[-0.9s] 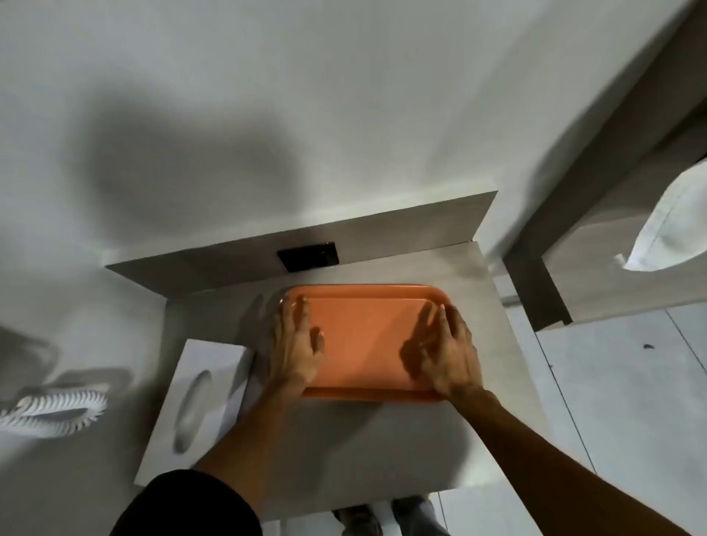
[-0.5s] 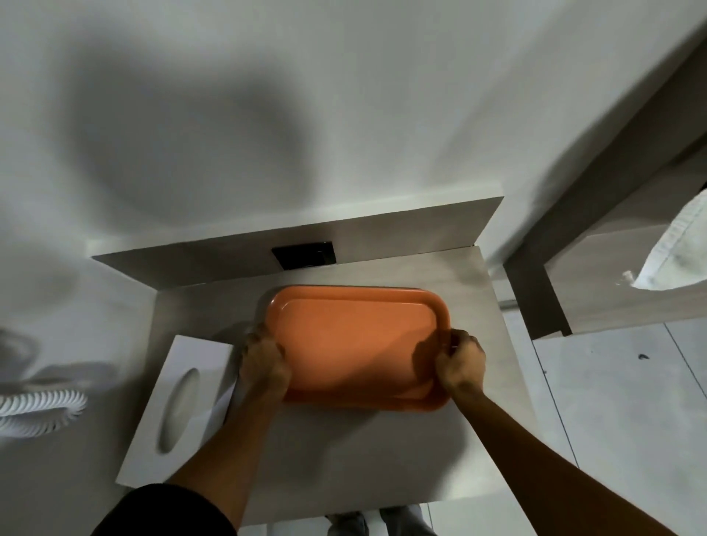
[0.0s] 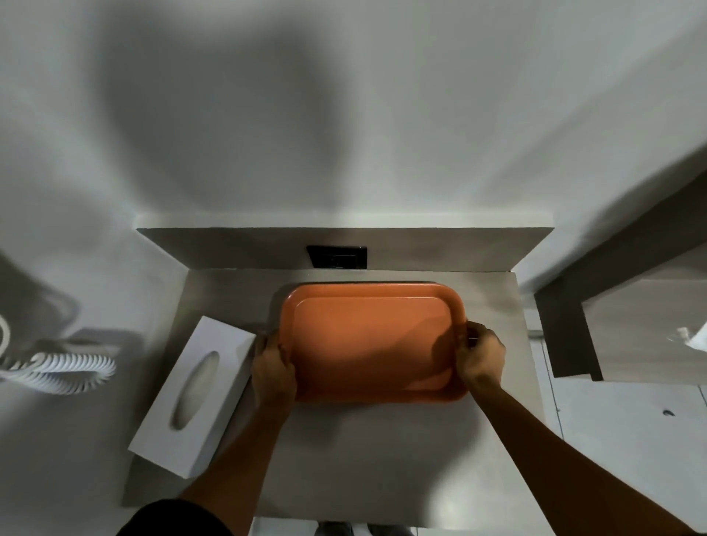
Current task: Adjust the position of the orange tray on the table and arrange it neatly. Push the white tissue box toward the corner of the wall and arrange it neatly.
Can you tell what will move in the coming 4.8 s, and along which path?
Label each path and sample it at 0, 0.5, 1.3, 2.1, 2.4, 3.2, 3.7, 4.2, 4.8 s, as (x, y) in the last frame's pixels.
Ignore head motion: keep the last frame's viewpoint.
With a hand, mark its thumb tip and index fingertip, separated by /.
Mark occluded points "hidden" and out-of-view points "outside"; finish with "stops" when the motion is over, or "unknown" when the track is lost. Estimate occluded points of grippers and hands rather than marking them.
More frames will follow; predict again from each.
orange plastic tray: (372, 341) (373, 340) (372, 322) stops
white tissue box: (196, 392) (196, 392) (196, 392) (194, 389) (201, 383) (200, 317) (201, 312) (195, 316) (186, 314)
left hand: (279, 354)/(279, 337) (326, 374)/(306, 340) (339, 406)/(333, 361) (202, 410)/(167, 370) (220, 435)/(167, 381) (228, 351)/(175, 319) (236, 335)/(181, 309) (218, 369)/(173, 344) (207, 368)/(158, 339)
right hand: (467, 336)/(465, 328) (424, 369)/(432, 332) (386, 415)/(387, 373) (255, 441)/(252, 392) (256, 441)/(260, 392) (254, 444)/(260, 393) (253, 441)/(260, 391) (234, 347)/(241, 314) (197, 344)/(212, 299)

